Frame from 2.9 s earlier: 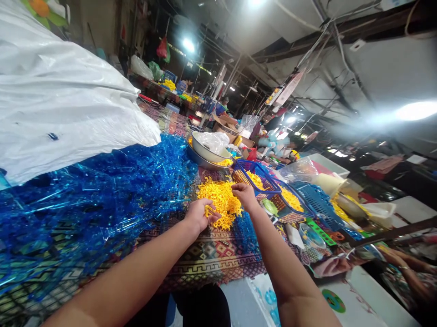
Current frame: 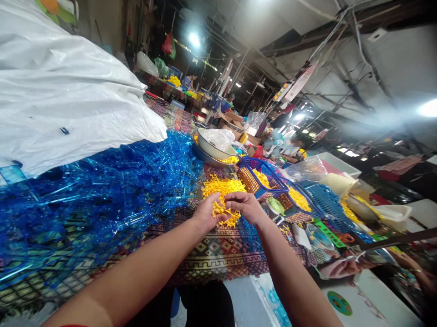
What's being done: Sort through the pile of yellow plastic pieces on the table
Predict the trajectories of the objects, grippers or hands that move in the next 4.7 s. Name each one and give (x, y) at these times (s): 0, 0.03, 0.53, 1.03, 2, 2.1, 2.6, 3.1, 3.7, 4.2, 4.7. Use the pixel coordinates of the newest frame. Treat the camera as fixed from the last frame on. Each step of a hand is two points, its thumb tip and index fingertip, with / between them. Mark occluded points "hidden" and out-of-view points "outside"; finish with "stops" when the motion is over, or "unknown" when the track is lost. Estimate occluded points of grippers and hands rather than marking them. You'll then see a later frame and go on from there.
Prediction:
handful of yellow plastic pieces: (219, 209) (219, 209) (218, 211) (218, 210) (218, 207) (219, 207) (218, 208) (215, 206) (218, 209) (212, 200) (208, 199)
right hand: (230, 199)/(229, 195) (230, 196)/(229, 193) (228, 190)/(226, 189) (238, 189)/(240, 187) (223, 202)/(226, 199) (224, 201)/(227, 198) (228, 202)/(231, 197) (221, 204)/(219, 201) (220, 203)/(219, 203) (240, 196)/(239, 194) (236, 202)/(233, 201)

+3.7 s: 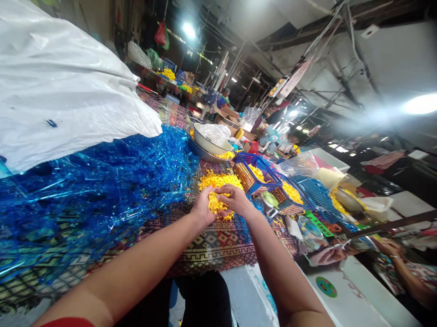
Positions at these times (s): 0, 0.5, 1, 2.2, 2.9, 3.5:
handful of yellow plastic pieces: (215, 203) (208, 194) (205, 193) (206, 195) stops
left hand: (213, 186)/(222, 188) (208, 183)/(210, 186) (207, 183)/(206, 184) (206, 183)/(208, 187) (210, 186)/(210, 187) (213, 186)/(212, 188)
right hand: (217, 197)/(216, 197) (236, 190)/(235, 188) (232, 196)/(230, 196) (223, 192)/(222, 186) (231, 186)/(231, 187) (234, 186)/(234, 184)

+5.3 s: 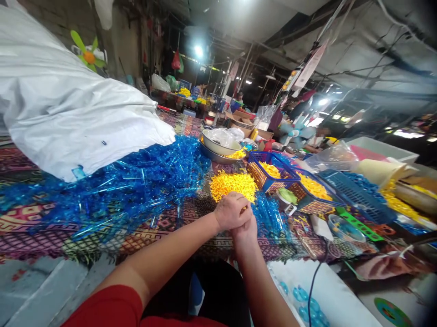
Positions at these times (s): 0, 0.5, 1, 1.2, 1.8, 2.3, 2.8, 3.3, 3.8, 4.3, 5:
handful of yellow plastic pieces: (242, 211) (249, 207) (254, 204) (256, 203) hidden hidden hidden hidden hidden hidden hidden
left hand: (251, 209)/(247, 210) (271, 233)/(271, 211) (269, 213)/(269, 192) (227, 168)/(226, 159) (215, 174)/(216, 168) (201, 167)/(206, 172) (201, 167)/(205, 172) (204, 170)/(207, 174) (216, 178)/(218, 181) (215, 183)/(215, 182) (217, 185)/(218, 185)

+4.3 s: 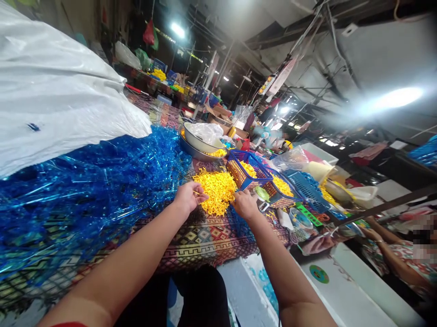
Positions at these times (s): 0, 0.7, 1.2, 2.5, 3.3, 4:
right hand: (232, 202)/(234, 199) (229, 191)/(229, 193) (215, 191)/(213, 193) (221, 179)/(222, 186) (218, 191)/(217, 188) (224, 187)/(221, 185)

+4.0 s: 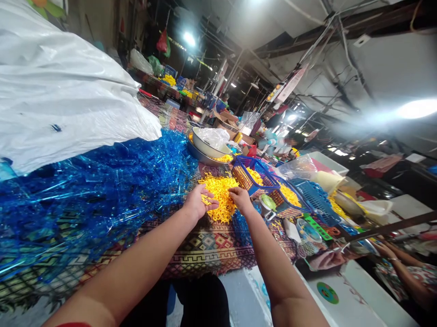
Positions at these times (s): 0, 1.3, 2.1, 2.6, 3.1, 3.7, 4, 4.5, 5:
handful of yellow plastic pieces: (206, 200) (199, 190) (195, 186) (197, 188) (193, 185) (185, 179) (186, 179) (189, 181) (194, 187)
left hand: (205, 185)/(207, 190) (200, 183)/(199, 182) (194, 178)/(193, 177) (197, 180)/(196, 180) (192, 177)/(192, 177) (185, 172)/(183, 171) (185, 172)/(183, 170) (187, 174)/(186, 173) (194, 179)/(193, 179)
right hand: (231, 193)/(227, 191) (226, 192)/(224, 194) (216, 208)/(217, 207) (228, 196)/(227, 198) (221, 199)/(221, 200) (208, 180)/(209, 178) (198, 184)/(200, 182) (224, 186)/(222, 189) (233, 191)/(230, 191)

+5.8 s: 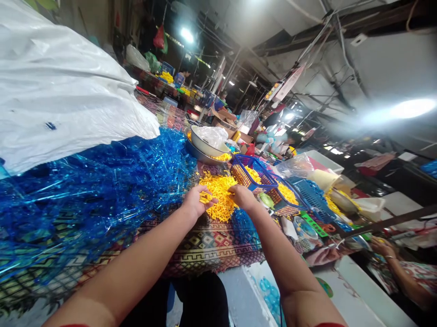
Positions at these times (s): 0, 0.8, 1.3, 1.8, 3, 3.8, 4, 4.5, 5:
handful of yellow plastic pieces: (206, 197) (212, 201) (205, 198) (208, 201) (191, 178) (163, 162) (161, 161) (193, 184) (198, 188)
left hand: (207, 188)/(207, 189) (210, 185)/(213, 191) (207, 188)/(206, 189) (211, 192)/(209, 191) (192, 169)/(190, 166) (158, 150)/(157, 145) (156, 149)/(155, 145) (188, 168)/(195, 173) (199, 177)/(200, 178)
right hand: (231, 195)/(229, 194) (221, 187)/(219, 185) (228, 193)/(224, 194) (229, 194)/(226, 194) (211, 185)/(210, 187) (179, 189)/(179, 192) (182, 188)/(181, 191) (211, 176)/(207, 174) (217, 205)/(215, 203)

